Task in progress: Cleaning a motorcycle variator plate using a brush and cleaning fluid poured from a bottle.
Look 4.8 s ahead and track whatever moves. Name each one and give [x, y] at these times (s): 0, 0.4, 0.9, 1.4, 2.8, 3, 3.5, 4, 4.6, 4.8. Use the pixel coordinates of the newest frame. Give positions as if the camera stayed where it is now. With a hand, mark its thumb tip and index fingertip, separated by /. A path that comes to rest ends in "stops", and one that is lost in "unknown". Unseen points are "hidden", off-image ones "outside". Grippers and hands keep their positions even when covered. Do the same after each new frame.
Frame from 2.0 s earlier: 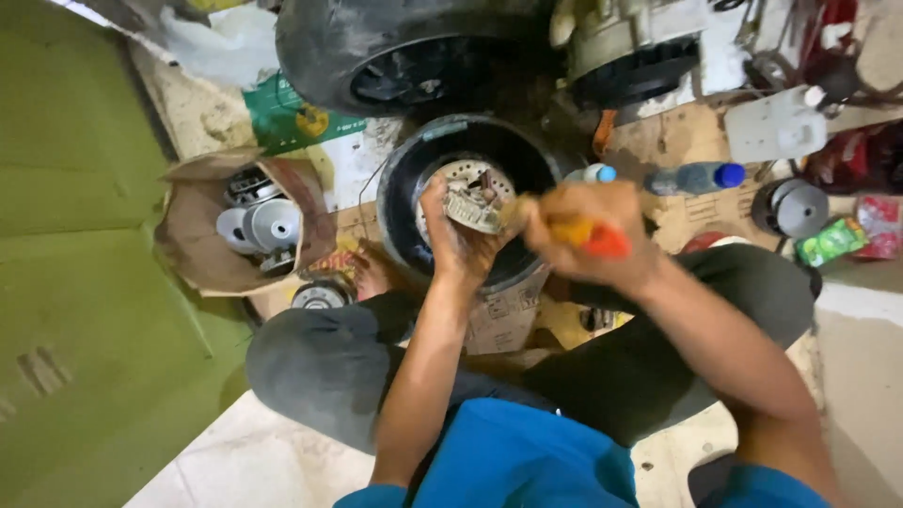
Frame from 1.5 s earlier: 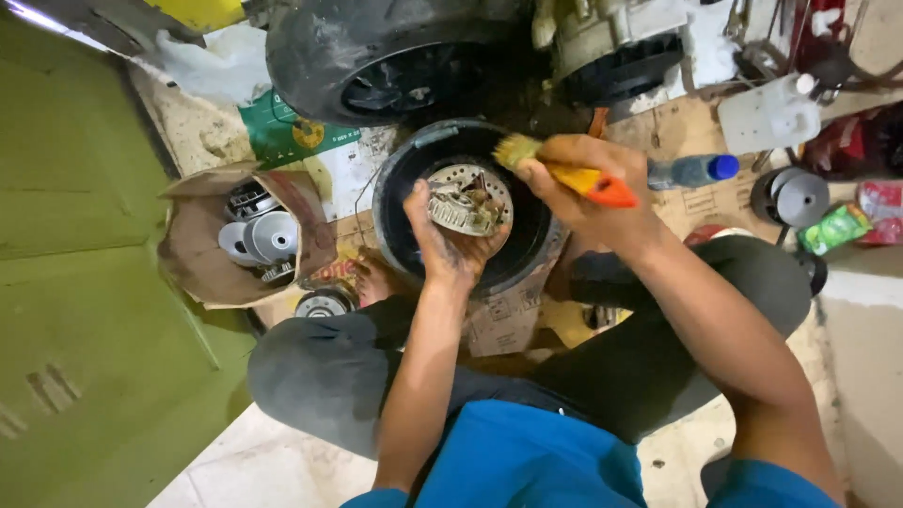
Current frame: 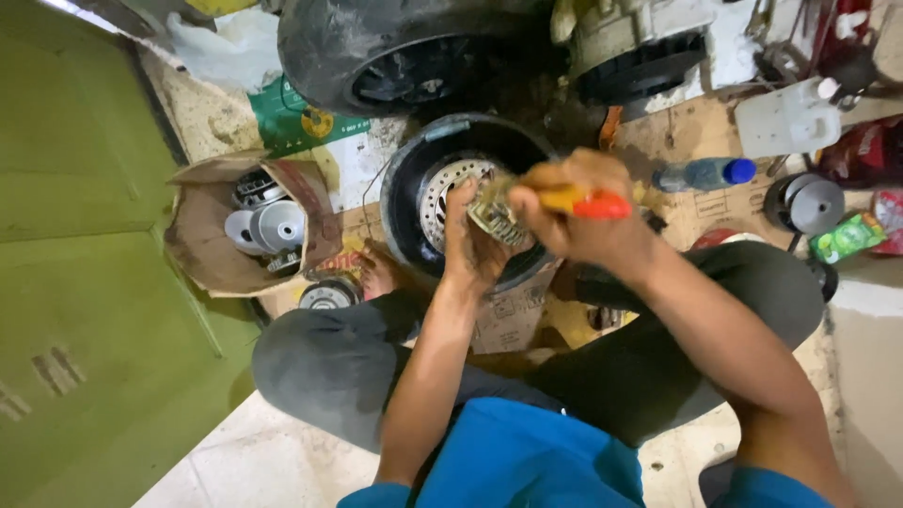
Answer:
finned metal variator plate: [498, 213] [485, 215] [487, 215] [481, 199] [471, 210] [477, 205] [475, 200] [456, 202] [433, 187] [434, 181]
yellow and orange paintbrush: [562, 200] [533, 246] [566, 216] [561, 195] [566, 257] [601, 174] [594, 146] [572, 217] [467, 239] [439, 170]
left hand: [464, 175]/[504, 190] [464, 172]/[491, 181] [444, 172]/[488, 186] [433, 174]/[476, 171] [426, 177]/[470, 174] [421, 174]/[478, 180] [412, 176]/[473, 179] [410, 179]/[466, 181] [378, 174]/[417, 176] [380, 172]/[418, 170]
right hand: [513, 198]/[522, 193] [503, 241]/[507, 231] [535, 205]/[546, 202] [527, 179]/[535, 178] [530, 244]/[532, 245] [565, 153]/[571, 158] [563, 137]/[571, 122] [533, 224]/[532, 203] [459, 220]/[458, 216] [464, 218]/[453, 211]

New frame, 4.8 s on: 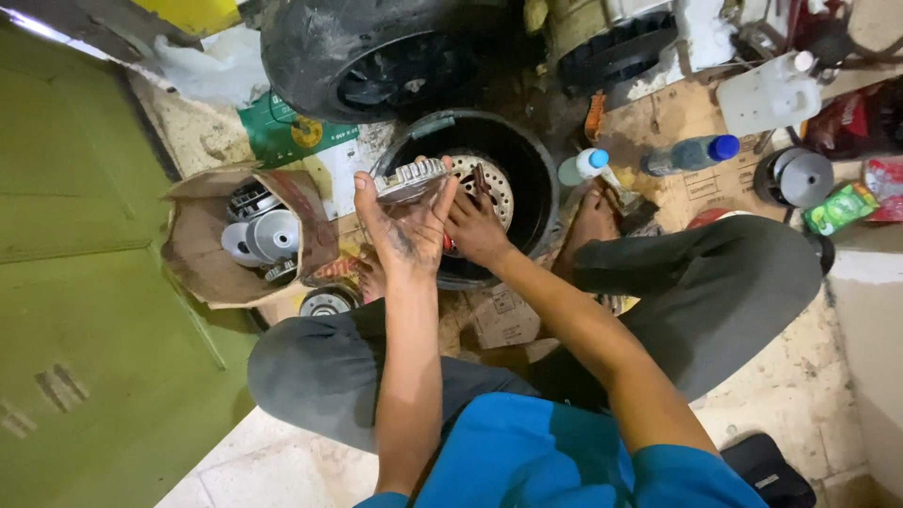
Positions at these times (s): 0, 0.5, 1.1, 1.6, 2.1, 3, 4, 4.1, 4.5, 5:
finned metal variator plate: [411, 181] [441, 173] [453, 167] [469, 184] [458, 206] [454, 204] [462, 209] [465, 210] [465, 217] [468, 222]
small thin dark red scraper: [480, 181] [486, 183] [496, 187] [501, 192] [484, 206] [474, 231] [476, 229] [480, 225] [480, 232] [484, 252]
left hand: [356, 175]/[395, 171] [385, 170]/[413, 164] [424, 203]/[431, 156] [495, 249]/[452, 133] [440, 165]/[447, 171] [448, 185]/[448, 173] [454, 189]/[455, 168] [461, 187]/[462, 167] [460, 191]/[461, 171] [466, 194]/[468, 171]
right hand: [449, 216]/[437, 210] [478, 184]/[488, 180] [496, 172]/[497, 182] [500, 199]/[499, 197] [494, 202]/[476, 206] [475, 233]/[478, 239] [478, 234]/[482, 237] [481, 231]/[489, 237] [477, 238]/[487, 244] [476, 262]/[499, 255]

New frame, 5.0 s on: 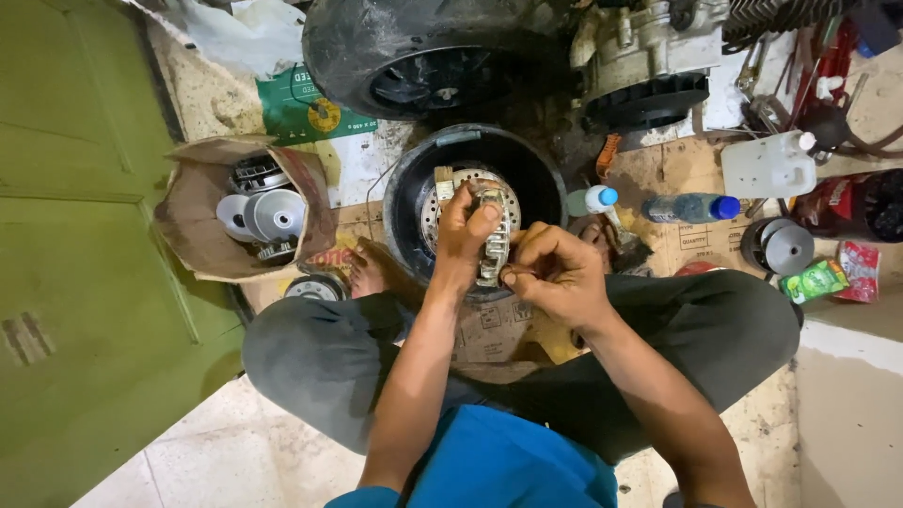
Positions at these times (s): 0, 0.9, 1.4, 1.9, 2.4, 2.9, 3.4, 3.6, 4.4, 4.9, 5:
finned metal variator plate: [492, 237] [496, 236] [494, 235] [516, 262] [492, 228] [496, 236] [498, 238] [492, 241] [490, 244] [503, 267] [504, 266]
small thin dark red scraper: [506, 270] [517, 254] [515, 257] [507, 252] [499, 247] [514, 264] [517, 264] hidden hidden hidden hidden
left hand: [498, 210]/[499, 187] [512, 228]/[497, 189] [501, 227]/[493, 190] [541, 318]/[494, 218] [479, 196]/[507, 191] [502, 234]/[505, 195] [464, 193]/[499, 181] [465, 187]/[504, 208] [454, 191]/[505, 205] [497, 225]/[499, 242] [498, 232]/[503, 245]
right hand: [501, 278]/[525, 275] [525, 243]/[534, 256] [525, 244]/[527, 255] [540, 236]/[545, 250] [507, 252]/[515, 253] [518, 244]/[528, 259] [520, 245]/[531, 254] [513, 248]/[524, 258] [516, 250]/[523, 264] [522, 243]/[524, 264] [522, 243]/[526, 260]

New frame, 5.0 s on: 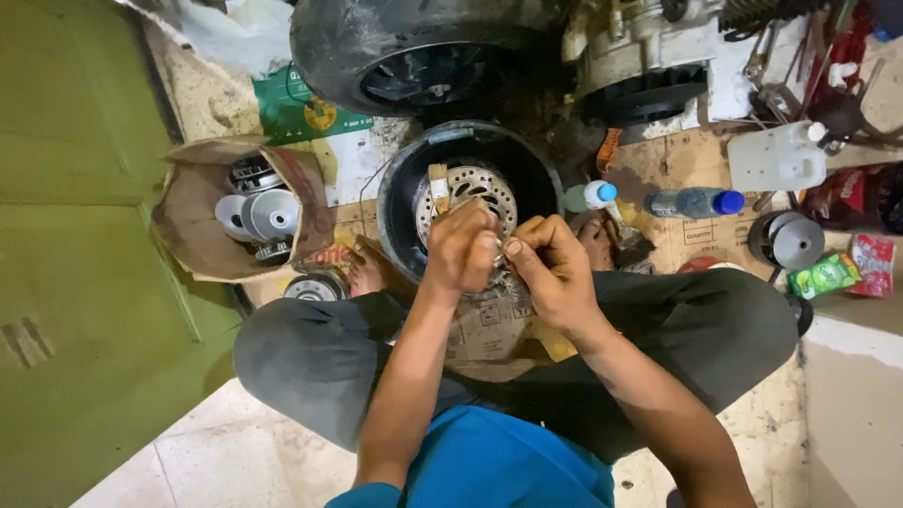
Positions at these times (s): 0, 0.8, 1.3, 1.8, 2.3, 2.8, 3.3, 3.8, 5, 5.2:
finned metal variator plate: [498, 265] [496, 257] [490, 250] [485, 236] [507, 241] [447, 175] [455, 173] [465, 203] [489, 183] [495, 198]
yellow and orange paintbrush: [439, 190] [439, 190] [439, 190] [439, 190] [439, 190] [439, 190] [471, 253] [512, 229] [571, 201] [570, 210]
left hand: [491, 231]/[497, 243] [478, 216]/[496, 227] [457, 191]/[477, 222] [457, 183]/[475, 212] [482, 195]/[485, 225] [396, 140]/[426, 141] [410, 158]/[433, 146] [446, 163]/[442, 154] [435, 172]/[480, 160] [447, 176]/[503, 166]
right hand: [515, 242]/[519, 260] [506, 238]/[512, 251] [509, 235]/[515, 254] [505, 230]/[511, 248] [507, 186]/[515, 207] [468, 204]/[470, 199] [483, 226]/[478, 219] [534, 209]/[551, 200] [564, 187]/[567, 162] [556, 188]/[560, 166]

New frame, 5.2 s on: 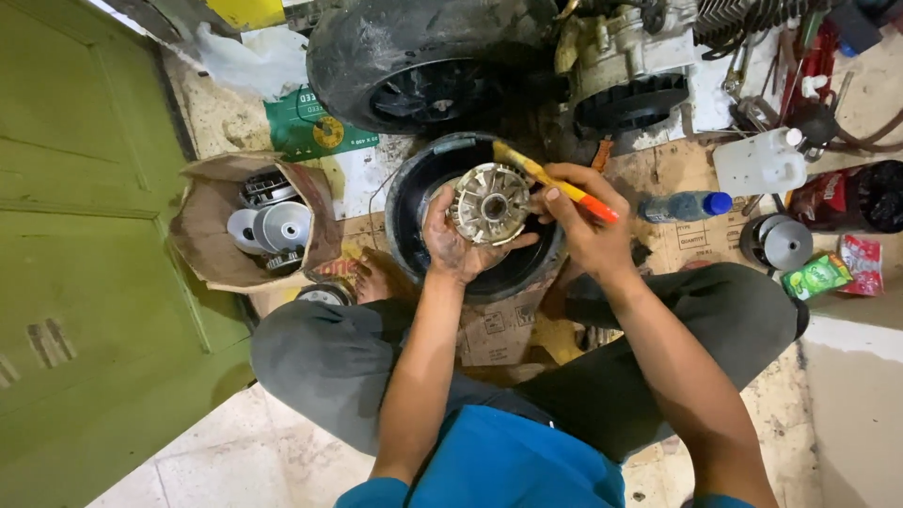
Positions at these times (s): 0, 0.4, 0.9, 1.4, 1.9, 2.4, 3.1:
finned metal variator plate: [491, 205] [488, 224] [495, 219] [501, 225] [495, 223] [492, 214] [493, 224]
yellow and orange paintbrush: [556, 183] [557, 198] [558, 206] [570, 171] [564, 201] [562, 223] [577, 200]
left hand: [445, 185]/[498, 175] [460, 216]/[507, 172] [481, 189]/[491, 174] [488, 186]/[490, 185] [490, 190]/[481, 187] [467, 171]/[485, 189] [466, 173]/[487, 187]
right hand: [547, 190]/[550, 169] [509, 210]/[516, 188] [525, 206]/[526, 199] [518, 191]/[532, 177] [508, 211]/[524, 199] [501, 231]/[520, 216] [529, 210]/[539, 192]

